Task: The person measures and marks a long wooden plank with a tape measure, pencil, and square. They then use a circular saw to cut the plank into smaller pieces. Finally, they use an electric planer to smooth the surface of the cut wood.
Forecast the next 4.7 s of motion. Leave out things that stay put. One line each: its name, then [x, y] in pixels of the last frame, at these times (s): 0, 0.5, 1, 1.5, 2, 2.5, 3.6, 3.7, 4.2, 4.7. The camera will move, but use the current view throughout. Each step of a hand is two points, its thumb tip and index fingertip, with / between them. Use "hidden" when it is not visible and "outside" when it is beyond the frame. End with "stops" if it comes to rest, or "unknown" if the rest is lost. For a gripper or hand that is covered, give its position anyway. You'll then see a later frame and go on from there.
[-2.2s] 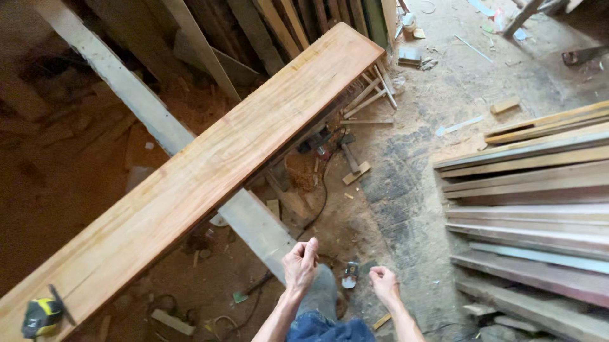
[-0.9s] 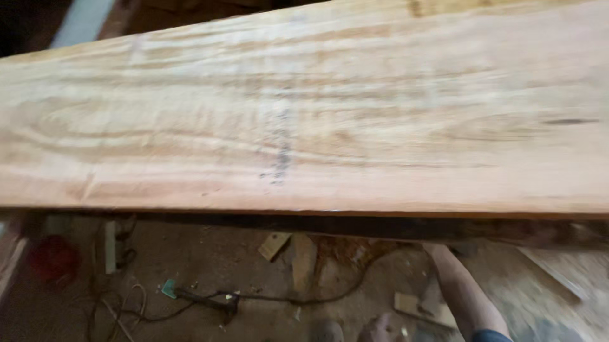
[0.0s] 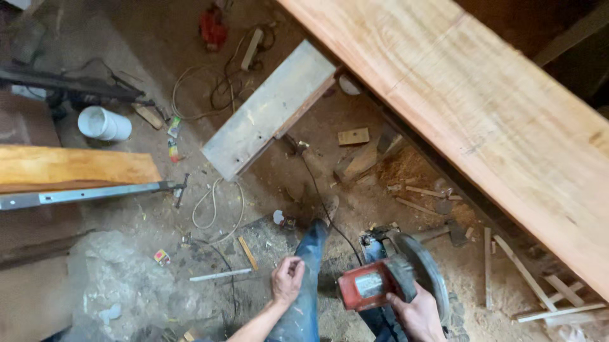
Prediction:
red and grey circular saw: [398, 280] [419, 204] [472, 121] outside outside outside outside outside outside outside
left hand: [303, 262]/[300, 260] [279, 173]/[279, 171] [294, 132]/[297, 81] [283, 105]/[293, 61] [329, 8]/outside [337, 9]/outside [345, 21]/outside [345, 21]/outside [347, 19]/outside [329, 15]/outside
right hand: [389, 295]/[394, 284] [395, 249]/[415, 240] [411, 195]/[424, 195] [363, 132]/[387, 140] outside/[310, 7] outside outside outside outside outside

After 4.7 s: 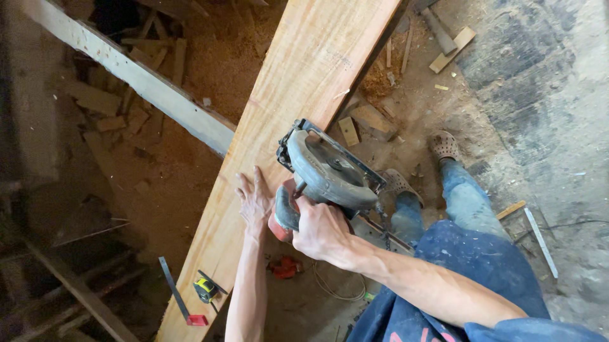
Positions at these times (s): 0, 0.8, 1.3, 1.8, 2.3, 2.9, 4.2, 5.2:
red and grey circular saw: [321, 179] [312, 176] [305, 170] [292, 161] [273, 151] [258, 124] [232, 72] [379, 45]
long wooden plank: [271, 123] [271, 123] [271, 123] [271, 123] [271, 123] [271, 123] [271, 123] [206, 181]
left hand: [286, 190]/[255, 169] [283, 191]/[254, 178] [277, 190]/[256, 178] [272, 190]/[254, 177] [265, 192]/[247, 181] [269, 169]/[241, 157] [290, 149]/[253, 132] [282, 125]/[264, 119]
right hand: [296, 226]/[298, 205] [289, 225]/[292, 206] [277, 221]/[282, 202] [263, 209]/[269, 190] [246, 195]/[253, 178] [232, 161]/[239, 147] [215, 94]/[218, 81] [393, 88]/[390, 54]

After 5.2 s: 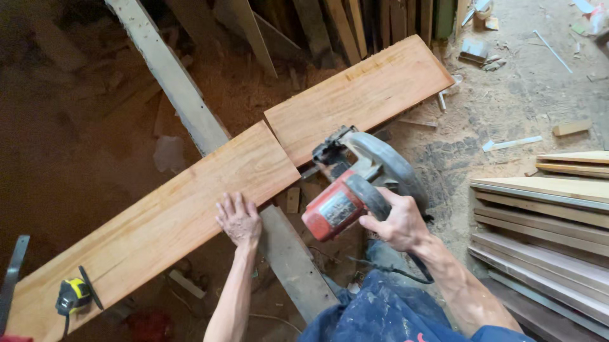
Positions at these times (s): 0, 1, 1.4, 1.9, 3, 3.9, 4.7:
red and grey circular saw: [362, 185] [426, 182] [407, 214] [403, 208] [429, 169] [437, 168] [479, 264]
long wooden plank: [157, 228] [140, 244] stops
short wooden plank offcut: [360, 98] [360, 98] [366, 99] [429, 136] [437, 30] [354, 43] [354, 43]
left hand: [255, 203]/[241, 192] [393, 207]/[395, 207] [387, 216]/[383, 218] [384, 213]/[381, 212] [418, 171]/[417, 173] [448, 157]/[442, 160] [389, 319]/[381, 298]
right hand: [363, 220]/[367, 194] [458, 192]/[438, 180] [463, 65]/[472, 65] [562, 178]/[533, 165] [461, 5]/[448, 18] [459, 185]/[443, 169] [509, 276]/[500, 263]

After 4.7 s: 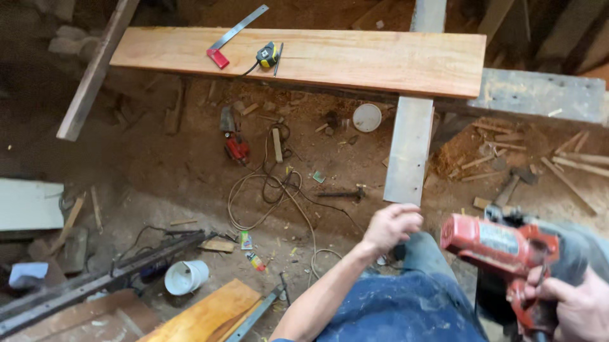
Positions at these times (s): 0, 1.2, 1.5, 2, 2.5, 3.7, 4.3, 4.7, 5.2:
red and grey circular saw: [519, 261] [335, 57] [343, 57] [352, 83] [363, 105] [341, 95] [336, 94] [346, 95] [358, 93]
long wooden plank: [295, 57] [295, 57] [297, 84] [339, 94] [368, 87] [371, 91] [373, 72] stops
yellow and black tape measure: [267, 55] [267, 55] [267, 55] [267, 55] [267, 55] [267, 55] [348, 52] [312, 66] [309, 65]
black pencil: [279, 59] [279, 59] [279, 59] [279, 59] [279, 59] [279, 59] [358, 52] [324, 64] [326, 65]
left hand: [416, 217]/[420, 210] [281, 52]/[279, 50] [293, 52]/[288, 55] [319, 58]/[310, 70] [378, 52]/[362, 54] [333, 59]/[326, 52] [355, 76]/[360, 64] [320, 77]/[325, 65] [320, 74]/[324, 63]
right hand: [535, 286]/[538, 276] [321, 74]/[330, 68] [324, 70]/[331, 69] [325, 92]/[333, 93] [333, 112]/[342, 112] [315, 100]/[337, 95] [309, 103]/[334, 97] [312, 90]/[334, 92] [318, 89]/[335, 86]

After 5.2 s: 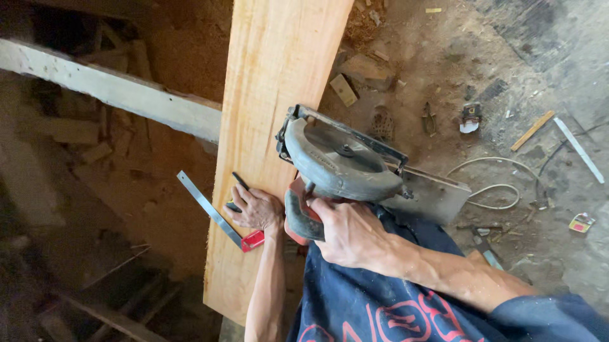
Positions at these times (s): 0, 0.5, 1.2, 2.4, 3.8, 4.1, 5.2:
red and grey circular saw: [328, 171] [329, 153] [315, 141] [255, 122] [153, 143] [144, 150] [224, 217]
yellow and black tape measure: [238, 204] [243, 205] [244, 206] [247, 204] [210, 218] [208, 221] [193, 228]
black pencil: [242, 182] [247, 183] [247, 182] [247, 180] hidden hidden [171, 249]
left hand: [251, 190]/[237, 183] [254, 191]/[242, 186] [257, 192]/[245, 186] [274, 190]/[256, 184] [235, 202]/[226, 198] [234, 205]/[220, 198] [249, 182]/[245, 182]
right hand: [318, 234]/[314, 206] [320, 229]/[311, 198] [314, 218]/[303, 190] [267, 197]/[264, 179] [193, 179]/[197, 165] [184, 176]/[187, 160] [274, 205]/[275, 191]

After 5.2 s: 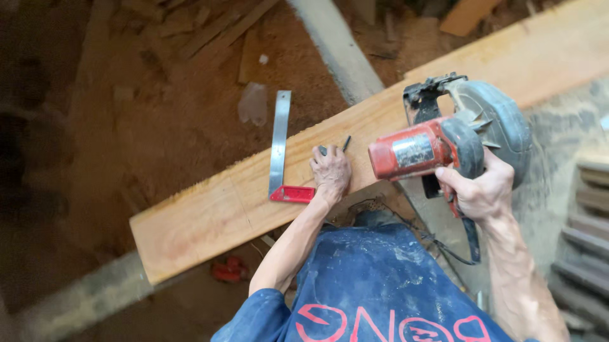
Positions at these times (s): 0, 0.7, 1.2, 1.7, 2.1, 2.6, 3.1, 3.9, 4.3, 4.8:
red and grey circular saw: [455, 141] outside outside [595, 219] [586, 219] [585, 231] hidden hidden hidden hidden
yellow and black tape measure: [325, 152] [454, 235] [500, 230] [536, 200] [526, 200] [509, 199] hidden hidden hidden hidden
black pencil: [345, 145] [475, 211] [512, 215] [536, 182] [524, 182] [503, 188] hidden hidden hidden hidden
metal try square with red handle: [278, 157] [278, 157] [278, 157] [278, 157] [278, 157] [278, 157] [278, 157] [399, 240] [444, 240] [402, 216]
left hand: [342, 159]/[337, 156] [476, 215]/[464, 216] [519, 213]/[504, 219] [540, 184]/[533, 191] [528, 183]/[520, 192] [507, 183]/[499, 189] [478, 232]/[473, 227] [406, 269]/[406, 261] [429, 285]/[437, 270] [410, 234]/[411, 228]
right hand: [441, 169]/[448, 160] outside [569, 240]/[570, 237] [538, 217]/[541, 216] [525, 226]/[536, 216] [520, 184]/[508, 183] [501, 207]/[484, 210] [422, 266]/[410, 255] [426, 274]/[421, 271] [398, 234]/[400, 238]

